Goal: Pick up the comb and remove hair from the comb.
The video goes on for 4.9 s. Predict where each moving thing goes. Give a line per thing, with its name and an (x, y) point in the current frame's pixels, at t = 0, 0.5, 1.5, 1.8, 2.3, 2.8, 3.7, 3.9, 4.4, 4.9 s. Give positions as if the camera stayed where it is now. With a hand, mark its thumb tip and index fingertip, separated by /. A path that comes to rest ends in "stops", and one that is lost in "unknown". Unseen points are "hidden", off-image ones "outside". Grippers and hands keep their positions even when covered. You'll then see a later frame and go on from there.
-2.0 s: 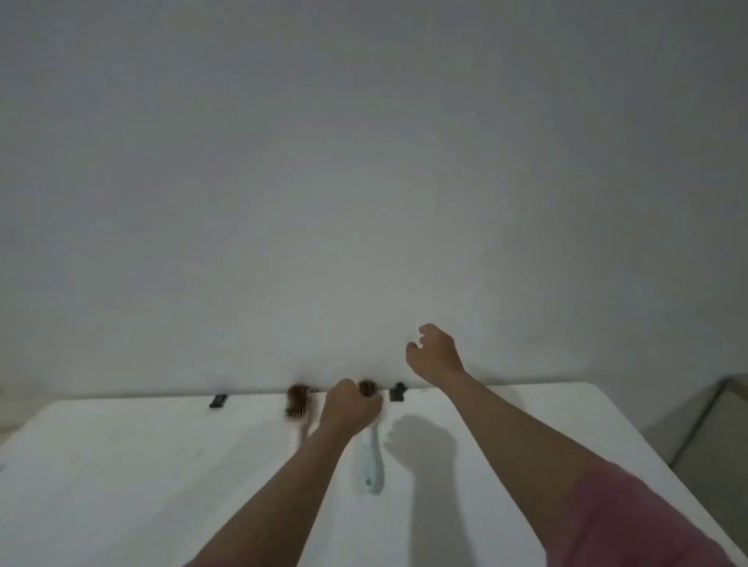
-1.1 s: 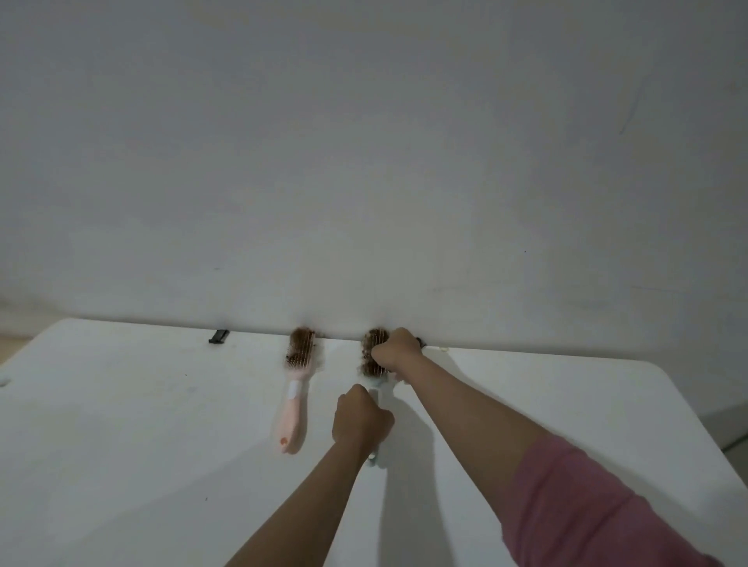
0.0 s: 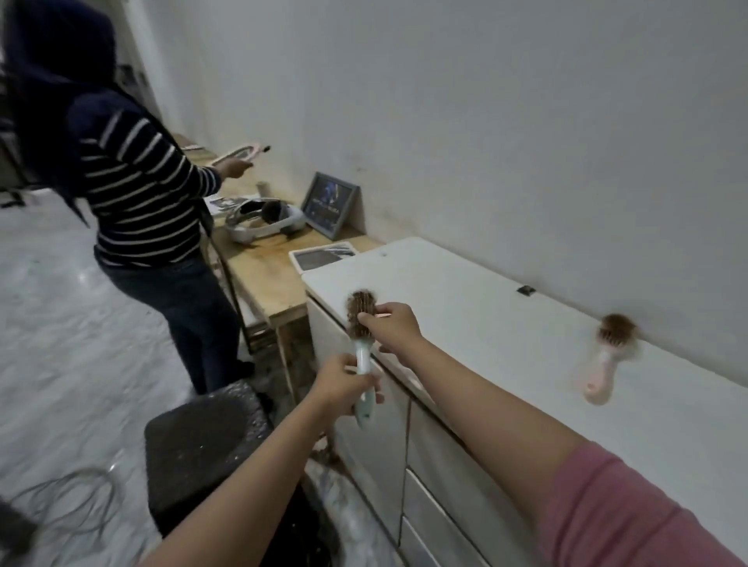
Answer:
mint green hairbrush: (363, 353) (262, 479) outside outside outside outside outside outside (172, 559) (172, 559)
left hand: (380, 374)/(368, 367) (280, 512)/(277, 511) outside outside outside outside outside outside outside outside
right hand: (359, 315)/(366, 320) (228, 483)/(263, 444) (159, 554)/(159, 550) (152, 566)/outside (175, 565)/outside (256, 490)/(254, 494) (256, 541)/(257, 527) (245, 541)/(241, 516) (183, 544)/(188, 528) (198, 531)/(193, 543)

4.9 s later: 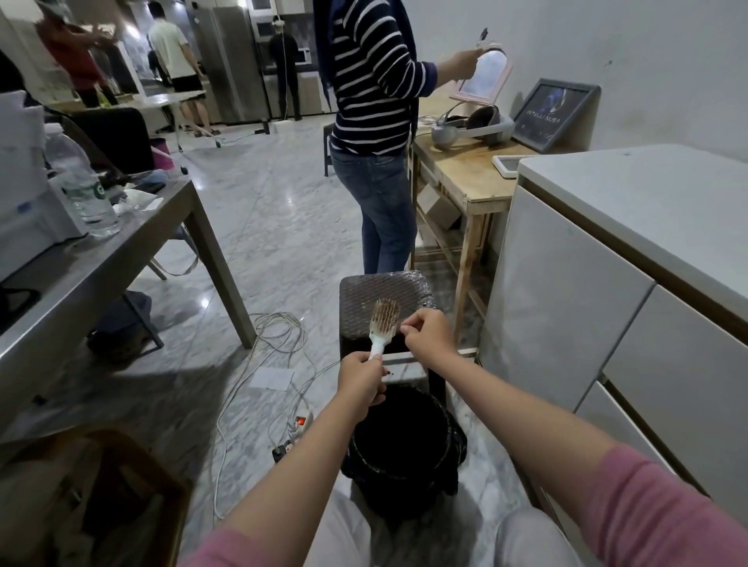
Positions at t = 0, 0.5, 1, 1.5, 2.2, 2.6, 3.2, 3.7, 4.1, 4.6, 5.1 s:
mint green hairbrush: (379, 344) (355, 353) (329, 355) (351, 334) (374, 341) (351, 346) (340, 354) (377, 352) (375, 345) (358, 338) (320, 356)
left hand: (375, 355)/(383, 362) (356, 372)/(363, 373) (335, 368)/(343, 370) (349, 344)/(356, 350) (370, 353)/(378, 356) (351, 359)/(359, 365) (344, 372)/(347, 368) (378, 361)/(382, 367) (381, 362)/(380, 361) (361, 348)/(361, 350) (327, 369)/(332, 373)
right hand: (405, 327)/(402, 331) (429, 312)/(429, 315) (447, 333)/(441, 329) (415, 337)/(417, 331) (390, 323)/(392, 325) (404, 317)/(406, 319) (437, 334)/(430, 330) (373, 321)/(392, 322) (375, 327)/(381, 338) (390, 320)/(389, 327) (444, 320)/(440, 328)

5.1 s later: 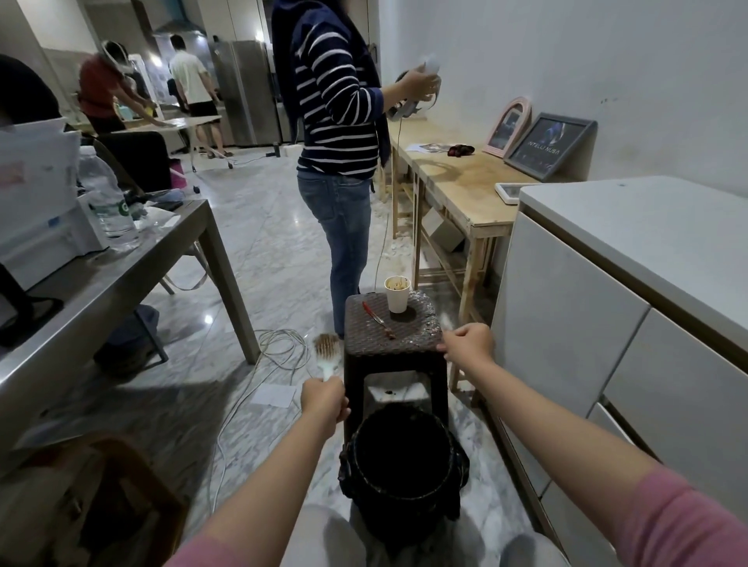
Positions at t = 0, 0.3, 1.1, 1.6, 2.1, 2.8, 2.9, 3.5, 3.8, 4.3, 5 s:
mint green hairbrush: (327, 371) (337, 367) (366, 356) (392, 357) (395, 357) (327, 378) (319, 382) (348, 359) (367, 359) (393, 356) (389, 356)
left hand: (334, 384)/(339, 388) (341, 378)/(347, 383) (365, 369)/(371, 372) (394, 372)/(398, 373) (391, 373)/(394, 373) (337, 394)/(326, 386) (335, 395)/(327, 390) (352, 378)/(358, 380) (367, 379)/(374, 383) (399, 375)/(393, 366) (393, 372)/(392, 371)
right hand: (449, 339)/(445, 346) (453, 351)/(451, 347) (420, 351)/(428, 349) (395, 324)/(408, 321) (421, 321)/(418, 324) (475, 310)/(472, 311) (483, 311)/(479, 312) (438, 358)/(430, 349) (433, 355)/(425, 351) (383, 328)/(401, 321) (404, 329)/(406, 329)

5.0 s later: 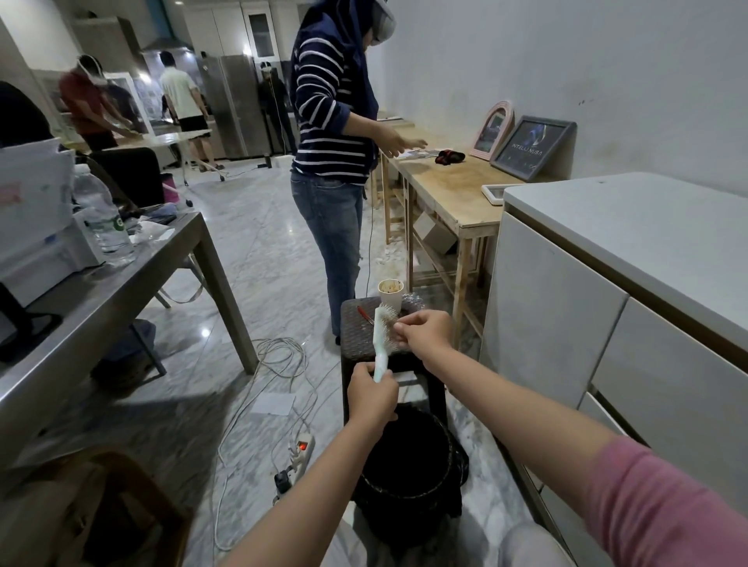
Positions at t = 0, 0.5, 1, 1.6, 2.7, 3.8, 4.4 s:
mint green hairbrush: (381, 354) (379, 348) (315, 374) (347, 357) (361, 366) (381, 346) (363, 350)
left hand: (385, 369)/(385, 368) (384, 367)/(391, 368) (332, 391)/(336, 387) (351, 374)/(355, 374) (364, 385)/(367, 385) (378, 360)/(383, 359) (365, 365)/(369, 368)
right hand: (395, 328)/(396, 327) (406, 338)/(406, 338) (446, 314)/(445, 312) (416, 351)/(408, 346) (402, 323)/(401, 325) (393, 348)/(394, 316) (392, 333)/(402, 345)

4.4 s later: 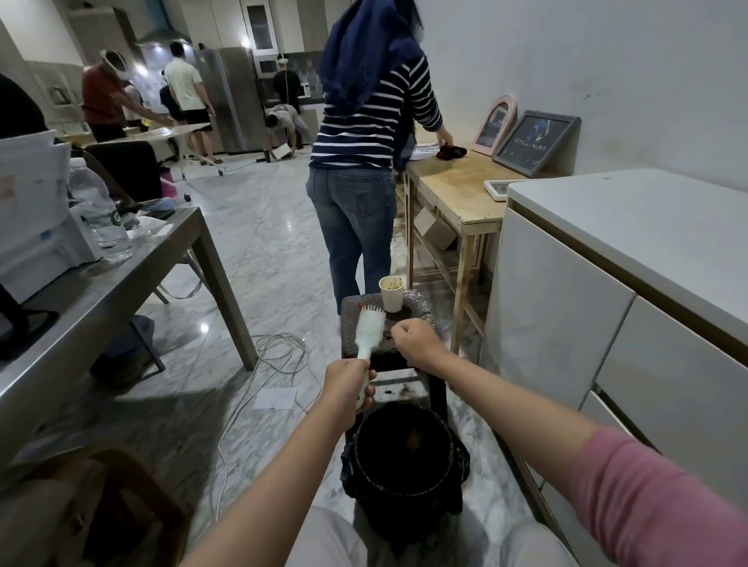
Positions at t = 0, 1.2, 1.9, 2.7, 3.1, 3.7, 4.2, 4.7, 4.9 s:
mint green hairbrush: (366, 348) (383, 350) (370, 360) (374, 354) (373, 360) (344, 369) (362, 354) (393, 309) (413, 251)
left hand: (367, 364)/(372, 367) (380, 368)/(383, 367) (371, 376)/(371, 377) (376, 371)/(375, 373) (377, 376)/(385, 377) (350, 387)/(357, 385) (362, 371)/(365, 368) (389, 325)/(392, 326) (411, 264)/(414, 261)
right hand: (394, 331)/(405, 344) (374, 321)/(402, 307) (389, 334)/(388, 332) (385, 343)/(381, 344) (394, 339)/(391, 339) (403, 345)/(398, 343) (404, 356)/(407, 349) (409, 288)/(413, 292) (425, 236)/(430, 241)

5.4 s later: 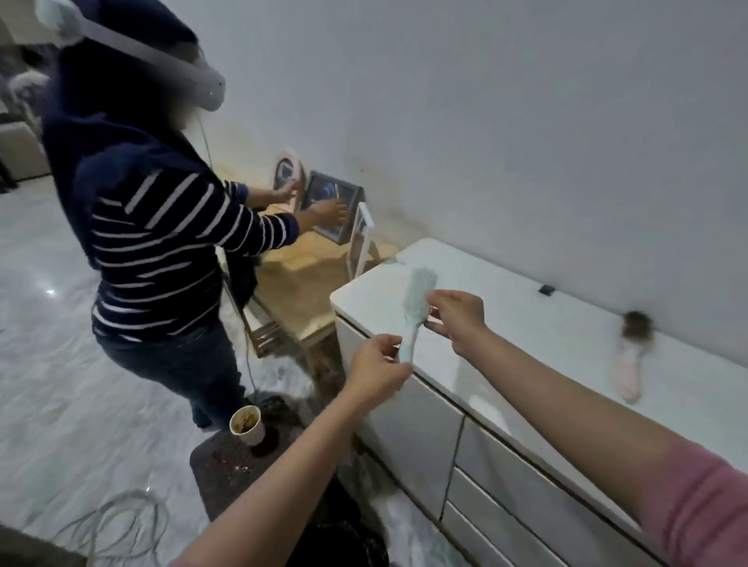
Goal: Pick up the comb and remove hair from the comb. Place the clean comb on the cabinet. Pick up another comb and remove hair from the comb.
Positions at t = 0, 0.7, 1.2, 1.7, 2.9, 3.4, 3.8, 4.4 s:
mint green hairbrush: (411, 326) (713, 379) (747, 406) outside outside outside hidden hidden
pink hairbrush: (631, 355) (631, 355) (631, 355) (631, 355) (555, 355) (424, 385) (384, 439) (340, 522)
left hand: (408, 369)/(407, 347) (718, 408)/(704, 398) (737, 434)/(737, 427) (688, 376)/(672, 360) (574, 386)/(559, 369) (439, 421)/(431, 415) (411, 464)/(391, 454) (367, 552)/(353, 546)
right hand: (425, 298)/(428, 297) (723, 354)/(724, 366) outside outside (576, 335)/(576, 333) (430, 362)/(429, 362) (366, 417)/(379, 405) (325, 512)/(331, 493)

